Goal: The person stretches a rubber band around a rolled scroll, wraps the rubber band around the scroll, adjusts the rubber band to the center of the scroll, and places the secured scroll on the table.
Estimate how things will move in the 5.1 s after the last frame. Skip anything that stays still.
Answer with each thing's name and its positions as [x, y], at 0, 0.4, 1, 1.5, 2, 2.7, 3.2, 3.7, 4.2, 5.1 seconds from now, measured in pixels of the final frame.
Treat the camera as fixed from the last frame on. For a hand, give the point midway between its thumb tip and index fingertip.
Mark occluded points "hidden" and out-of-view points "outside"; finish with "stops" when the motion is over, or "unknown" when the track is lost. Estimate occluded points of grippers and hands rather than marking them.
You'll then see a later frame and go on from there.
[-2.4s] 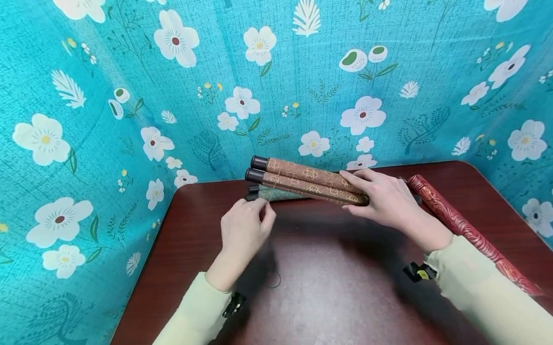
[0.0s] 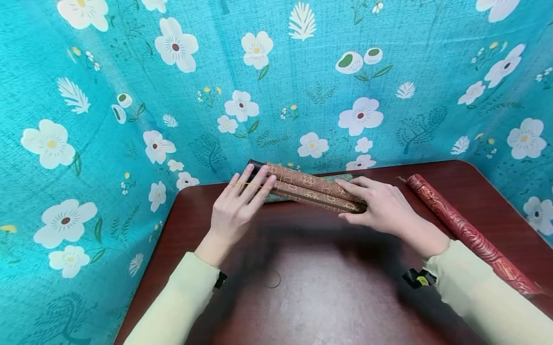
brown patterned scroll: [323, 193] [322, 195] [323, 201] [325, 204] [325, 208] [327, 203] [330, 203] [327, 202] [327, 199] [324, 197]
yellow rubber band: [256, 183] [251, 181] [259, 195] [269, 210] [269, 212] [268, 208] [275, 207] [277, 206] [273, 205] [282, 203]
left hand: [272, 183] [269, 188] [271, 201] [279, 213] [274, 214] [273, 208] [280, 207] [284, 205] [277, 202] [292, 200]

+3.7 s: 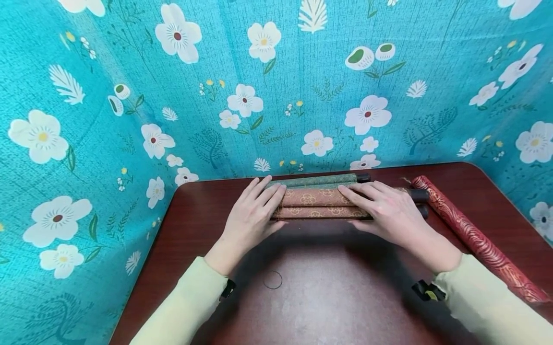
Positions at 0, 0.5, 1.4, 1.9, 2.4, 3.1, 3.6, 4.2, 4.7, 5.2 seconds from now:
yellow rubber band: [282, 207] [277, 206] [287, 204] [282, 203] [284, 203] [285, 205] [288, 206] [291, 205] stops
left hand: [289, 206] [281, 203] [297, 201] [286, 199] [291, 201] [286, 203] [295, 203] [290, 202] [295, 202] [302, 201]

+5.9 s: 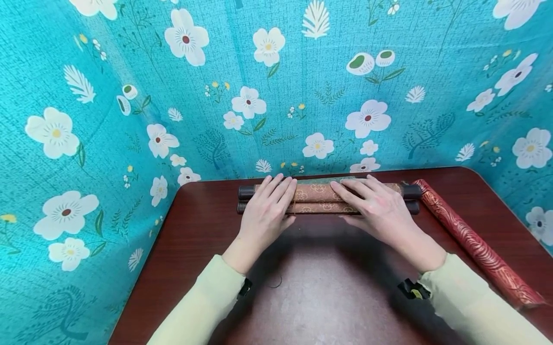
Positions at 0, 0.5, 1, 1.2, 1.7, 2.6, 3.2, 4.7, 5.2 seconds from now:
brown patterned scroll: [327, 198] [321, 195] [323, 197] [323, 198] [317, 195] [317, 196] [316, 194] [314, 205] [311, 204]
left hand: [301, 198] [307, 196] [299, 195] [298, 196] [290, 196] [292, 197] [284, 195] [298, 207] [307, 206]
right hand: [340, 200] [336, 196] [336, 199] [336, 199] [355, 197] [359, 199] [357, 196] [355, 206] [352, 206]

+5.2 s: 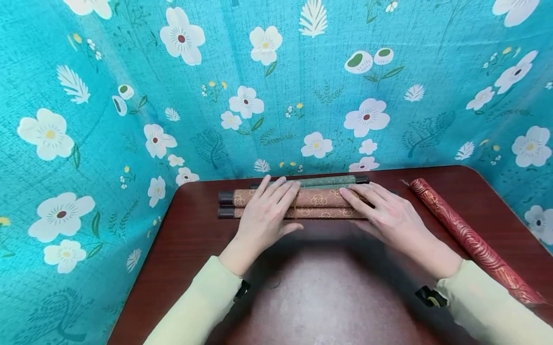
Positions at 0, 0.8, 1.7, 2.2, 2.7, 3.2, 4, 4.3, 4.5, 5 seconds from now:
brown patterned scroll: [309, 204] [309, 206] [310, 213] [316, 211] [313, 214] [317, 211] stops
yellow rubber band: [296, 207] [298, 209] [304, 217] [312, 213] [310, 218] [317, 212] [319, 217] [321, 213] stops
left hand: [305, 206] [309, 206] [312, 213] [310, 211] [321, 214] [311, 213] [329, 215] [324, 213] [321, 210] [327, 210]
right hand: [351, 206] [349, 208] [349, 215] [357, 215] [350, 216] [357, 217] [351, 218] [354, 216] stops

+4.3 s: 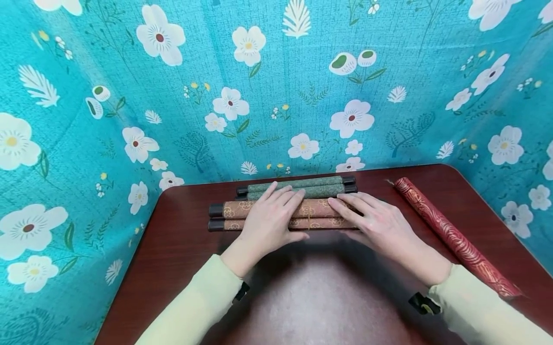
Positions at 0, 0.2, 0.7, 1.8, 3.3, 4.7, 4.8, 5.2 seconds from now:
left hand: [312, 215] [309, 213] [314, 212] [278, 214] [265, 230] [268, 272] stops
right hand: [341, 218] [343, 217] [342, 216] [344, 213] [345, 210] [349, 246] [349, 248] [347, 251]

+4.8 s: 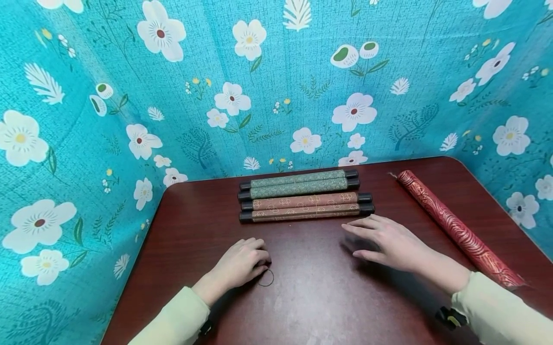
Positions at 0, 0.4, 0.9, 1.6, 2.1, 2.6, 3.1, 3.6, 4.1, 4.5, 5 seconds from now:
dark rubber band: [266, 277] [266, 278] [269, 276] hidden hidden [303, 216] [306, 212] [309, 210] stops
left hand: [271, 267] [272, 269] [271, 267] [280, 228] [295, 210] [302, 206] [305, 207] [307, 209] [315, 210] [312, 211] [307, 209]
right hand: [352, 242] [350, 244] [349, 245] [336, 229] [322, 219] [315, 216] [316, 211] [322, 207] stops

